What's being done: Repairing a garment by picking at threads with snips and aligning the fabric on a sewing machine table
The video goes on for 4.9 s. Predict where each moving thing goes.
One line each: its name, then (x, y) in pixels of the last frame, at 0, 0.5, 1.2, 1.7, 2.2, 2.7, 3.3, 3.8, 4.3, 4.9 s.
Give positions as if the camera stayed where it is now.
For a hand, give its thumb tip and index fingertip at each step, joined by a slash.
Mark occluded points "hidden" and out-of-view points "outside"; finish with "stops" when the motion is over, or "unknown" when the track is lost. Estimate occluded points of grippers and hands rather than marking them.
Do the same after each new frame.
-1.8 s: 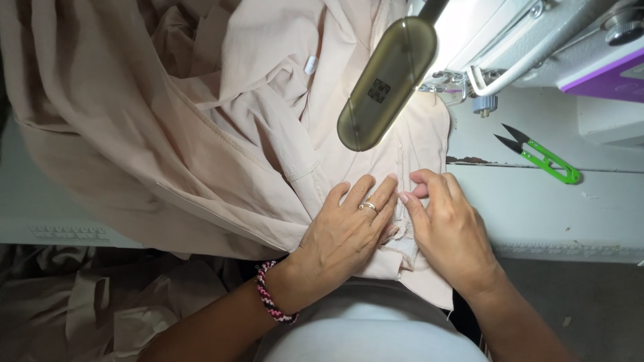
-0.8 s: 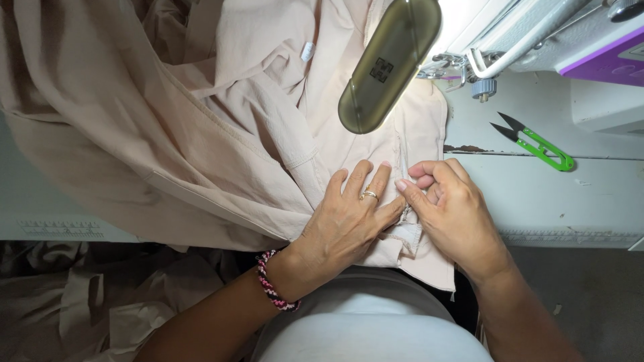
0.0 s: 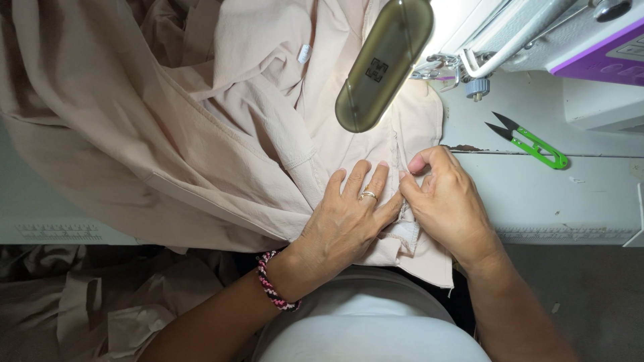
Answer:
left hand: (381, 203)/(400, 181) (395, 183)/(391, 170) (417, 169)/(406, 164) (417, 165)/(413, 158) (408, 197)/(400, 197) (408, 195)/(407, 195) (406, 195)/(409, 195) (400, 178)/(401, 161) (377, 183)/(391, 158) (366, 196)/(395, 160)
right hand: (405, 177)/(414, 171) (410, 178)/(428, 160) (405, 195)/(427, 182) (411, 194)/(428, 179) (431, 195)/(432, 179) (418, 179)/(409, 176) (412, 179)/(409, 176) (416, 177)/(416, 162) (412, 181)/(403, 153) (408, 182)/(395, 153)

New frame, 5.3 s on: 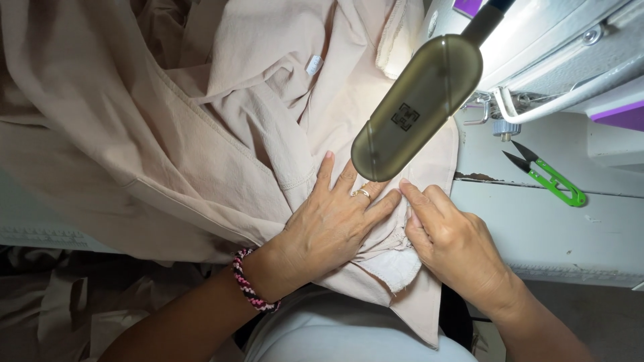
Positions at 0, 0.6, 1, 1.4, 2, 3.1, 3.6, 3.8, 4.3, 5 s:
pale pink garment: (253, 144) (252, 142) (249, 138) (251, 138) (249, 139) (249, 140) (248, 139) (249, 137) (247, 135) (248, 127)
left hand: (372, 212)/(399, 187) (383, 200)/(406, 173) (378, 197)/(403, 169) (378, 194)/(402, 169) (385, 196)/(402, 168) (385, 201)/(410, 167) (377, 200)/(404, 172) (383, 193)/(402, 173) (364, 183)/(389, 177) (379, 178)/(398, 160)
right hand: (417, 215)/(403, 183) (413, 220)/(403, 188) (422, 160)/(413, 140) (436, 141)/(409, 137) (423, 150)/(412, 147) (448, 137)/(419, 139) (438, 140)/(420, 150) (434, 145)/(419, 155) (438, 142)/(420, 148) (428, 139)/(412, 151)

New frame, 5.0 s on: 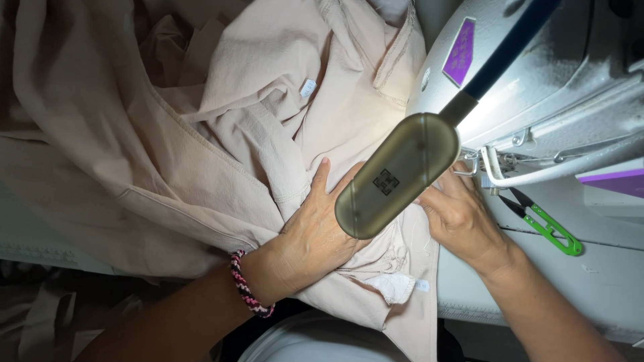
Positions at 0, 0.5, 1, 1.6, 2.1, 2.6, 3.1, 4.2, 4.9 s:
pale pink garment: (247, 161) (239, 160) (241, 151) (235, 144) (237, 140) (234, 137) (229, 159) stops
left hand: (373, 219)/(393, 202) (377, 218)/(384, 201) (362, 198)/(375, 198) (361, 197)/(370, 173) (356, 189)/(370, 169) (356, 189)/(373, 163) (365, 307)/(358, 303) (356, 237)/(375, 213) (398, 285)/(382, 243)
right hand: (423, 183)/(407, 194) (417, 185)/(405, 189) (424, 184)/(406, 186) (414, 187)/(404, 180) (415, 188)/(408, 172) (418, 191)/(412, 170) (405, 300)/(397, 277) (436, 317)/(397, 306) (436, 323)/(402, 308)

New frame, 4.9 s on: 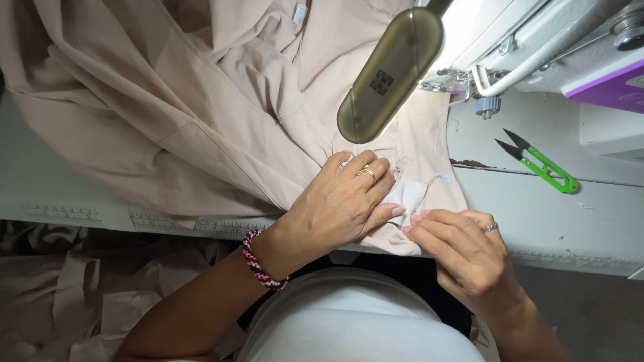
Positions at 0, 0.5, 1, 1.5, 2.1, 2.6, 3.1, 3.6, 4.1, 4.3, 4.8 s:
left hand: (405, 211)/(388, 176) (395, 198)/(377, 199) (378, 170)/(404, 152) (381, 187)/(383, 182) (375, 180)/(373, 189) (376, 186)/(375, 190) (384, 194)/(391, 166) (385, 198)/(393, 169) (388, 199)/(384, 178) (406, 188)/(383, 173) (376, 167)/(375, 174)
right hand: (441, 240)/(409, 230) (446, 234)/(424, 232) (446, 234)/(421, 233) (410, 174)/(411, 171) (400, 170)/(406, 170) (413, 170)/(415, 173) (416, 168)/(416, 169) (409, 170)/(409, 170) (390, 236)/(407, 193) (389, 241)/(401, 201) (393, 242)/(397, 202)

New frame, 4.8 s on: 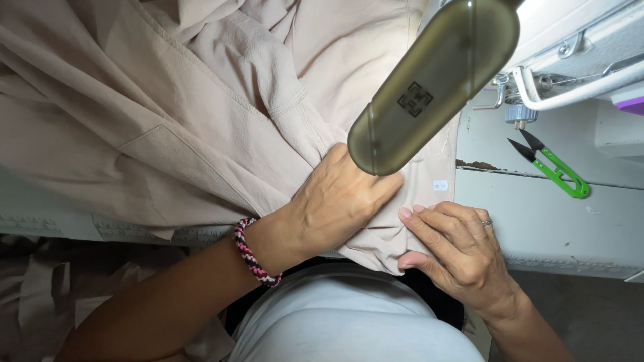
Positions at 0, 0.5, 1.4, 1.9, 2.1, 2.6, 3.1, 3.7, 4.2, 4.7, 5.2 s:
left hand: (383, 174)/(382, 183) (382, 190)/(383, 195) (364, 190)/(397, 179) (381, 201)/(401, 182) (385, 203)/(402, 187) (386, 210)/(399, 192) (376, 208)/(400, 186) (374, 209)/(396, 184) (379, 209)/(400, 182) (379, 212)/(397, 188) (379, 209)/(396, 188)
right hand: (400, 260)/(405, 214) (410, 180)/(415, 177) (417, 175)/(418, 181) (402, 257)/(410, 225) (414, 248)/(405, 233) (427, 252)/(415, 239) (413, 182)/(420, 170) (412, 173)/(424, 179) (417, 176)/(431, 180) (414, 175)/(424, 179) (410, 175)/(418, 177)

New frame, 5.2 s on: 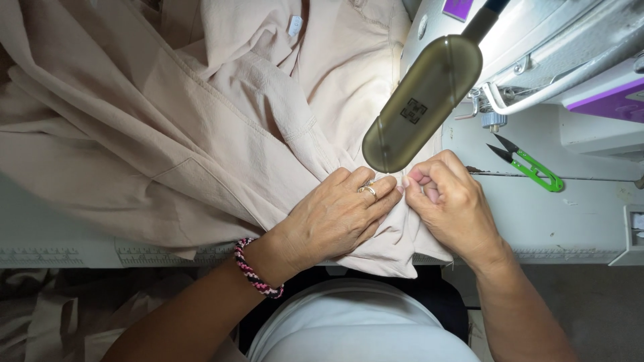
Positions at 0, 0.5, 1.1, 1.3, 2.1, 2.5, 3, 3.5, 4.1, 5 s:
left hand: (384, 213)/(397, 193) (384, 218)/(406, 187) (380, 220)/(402, 197) (382, 219)/(399, 200) (384, 219)/(400, 200) (377, 162)/(385, 132) (367, 163)/(367, 132) (376, 163)/(381, 135) (374, 165)/(389, 140) (376, 173)/(377, 165)
right hand: (409, 181)/(415, 182) (411, 186)/(418, 181) (409, 185)/(409, 182) (408, 186)/(411, 170) (405, 184)/(404, 162) (402, 196)/(402, 161) (401, 198)/(402, 156) (408, 148)/(412, 129) (397, 154)/(403, 136) (411, 168)/(407, 166)

